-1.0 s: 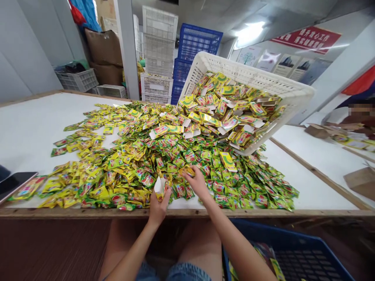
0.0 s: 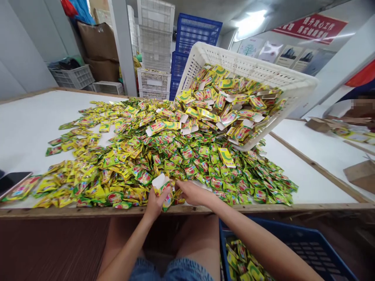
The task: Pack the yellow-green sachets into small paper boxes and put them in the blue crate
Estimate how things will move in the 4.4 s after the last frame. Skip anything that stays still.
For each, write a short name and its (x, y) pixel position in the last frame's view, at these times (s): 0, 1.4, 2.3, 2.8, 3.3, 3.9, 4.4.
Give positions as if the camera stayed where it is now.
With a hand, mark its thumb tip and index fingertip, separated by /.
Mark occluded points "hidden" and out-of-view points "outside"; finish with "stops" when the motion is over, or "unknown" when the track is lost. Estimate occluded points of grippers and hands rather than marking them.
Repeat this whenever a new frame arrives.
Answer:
small yellow-green paper box: (163, 192) (173, 191) (174, 186) (173, 190) (178, 187) (178, 188) (180, 190)
bunch of yellow-green sachets: (177, 190) (188, 180) (179, 175) (175, 179) hidden hidden hidden
left hand: (170, 188)/(170, 180) (181, 190)/(181, 183) (186, 190)/(184, 184) (186, 191)/(184, 186) (183, 187)/(180, 183) (184, 188)/(181, 179) (179, 188)/(172, 177)
right hand: (182, 196)/(176, 190) (186, 177)/(186, 172) (182, 177)/(180, 176) (177, 181)/(176, 177) (179, 179)/(181, 176) (179, 184)/(181, 184) (183, 185)/(183, 183)

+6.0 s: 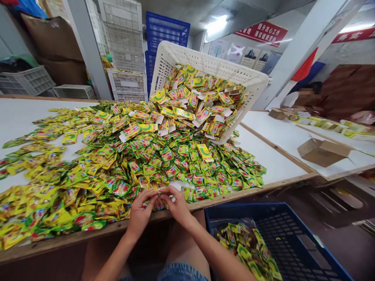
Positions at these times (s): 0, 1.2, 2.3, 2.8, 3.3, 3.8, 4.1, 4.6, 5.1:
small yellow-green paper box: (205, 153) (153, 207) (148, 194) (147, 194) (147, 196) (150, 197) (151, 196) (150, 195) (154, 199)
left hand: (157, 197)/(159, 194) (162, 208)/(162, 197) (152, 198)/(154, 192) (150, 197)/(152, 190) (149, 198)/(152, 191) (152, 199)/(155, 194) (154, 199)/(156, 194) (152, 199)/(156, 193) (155, 198)/(157, 198)
right hand: (162, 194)/(159, 193) (156, 197)/(151, 200) (169, 173)/(167, 175) (178, 171)/(173, 178) (164, 183)/(167, 183) (170, 183)/(174, 185) (166, 181)/(168, 182) (159, 184)/(161, 184) (162, 193)/(162, 188)

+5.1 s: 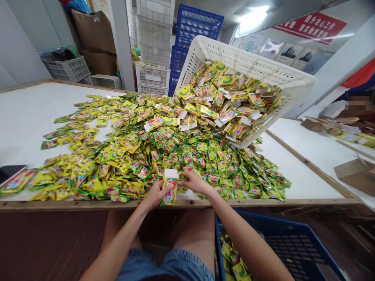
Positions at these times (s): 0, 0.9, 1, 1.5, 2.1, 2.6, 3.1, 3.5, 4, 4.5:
bunch of yellow-green sachets: (182, 183) (168, 173) (166, 174) (166, 175) hidden hidden hidden hidden hidden hidden
left hand: (174, 186)/(175, 186) (176, 185)/(176, 186) (177, 186)/(175, 186) (175, 185)/(175, 184) (176, 186)/(176, 186) (177, 187)/(177, 182) (174, 186)/(176, 180) stops
right hand: (180, 183)/(180, 178) (172, 168)/(168, 170) (168, 170)/(166, 171) (170, 175)/(163, 172) (172, 177)/(172, 174) (169, 178)/(170, 183) (180, 181)/(179, 181) (180, 181)/(176, 180) stops

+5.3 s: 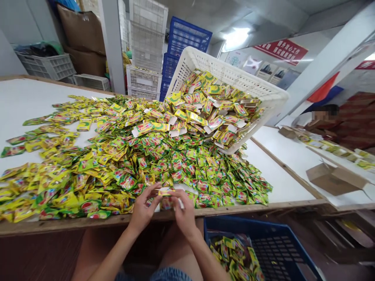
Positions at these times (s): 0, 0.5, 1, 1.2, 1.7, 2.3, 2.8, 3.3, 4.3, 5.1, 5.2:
small yellow-green paper box: hidden hidden (223, 133) (206, 146) (147, 190) (149, 191) (152, 190) (152, 192) (157, 198) stops
left hand: (160, 196)/(160, 185) (161, 196)/(162, 190) (161, 194)/(163, 190) (162, 195)/(159, 182) (153, 191)/(150, 187) (154, 192)/(152, 188) (158, 192)/(154, 186) (157, 193)/(155, 188) (164, 197)/(163, 191) (162, 197)/(160, 192) (162, 197)/(160, 191)
right hand: (181, 197)/(174, 194) (229, 159)/(229, 156) (224, 133)/(223, 133) (201, 154)/(202, 153) (176, 166)/(182, 161) (177, 167)/(180, 161) (215, 161)/(210, 157) (218, 161)/(219, 157) (170, 181)/(163, 178) (159, 181)/(149, 177) (159, 183)/(151, 177)

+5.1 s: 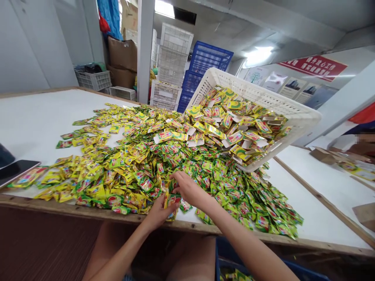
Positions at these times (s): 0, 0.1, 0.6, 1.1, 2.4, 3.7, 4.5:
left hand: (178, 203)/(176, 198) (178, 203)/(176, 197) (178, 204)/(175, 197) (178, 204)/(176, 194) (179, 205)/(179, 195) (174, 196)/(175, 195) (173, 199)/(175, 195)
right hand: (177, 187)/(168, 181) (176, 188)/(170, 182) (174, 188)/(173, 188) (177, 190)/(179, 186) (172, 203)/(175, 206) (181, 197)/(178, 197) (181, 202)/(177, 199)

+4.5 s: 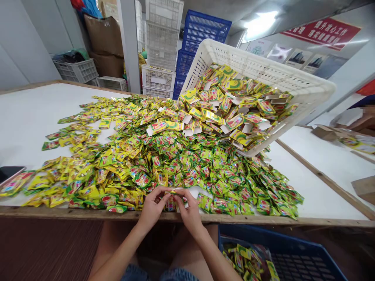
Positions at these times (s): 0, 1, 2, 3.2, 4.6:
small yellow-green paper box: (240, 138) (240, 138) (165, 184) (159, 201) (179, 195)
left hand: (169, 195)/(172, 190) (171, 198)/(172, 193) (170, 198)/(157, 181) (164, 200)/(164, 190) (185, 195)/(183, 186)

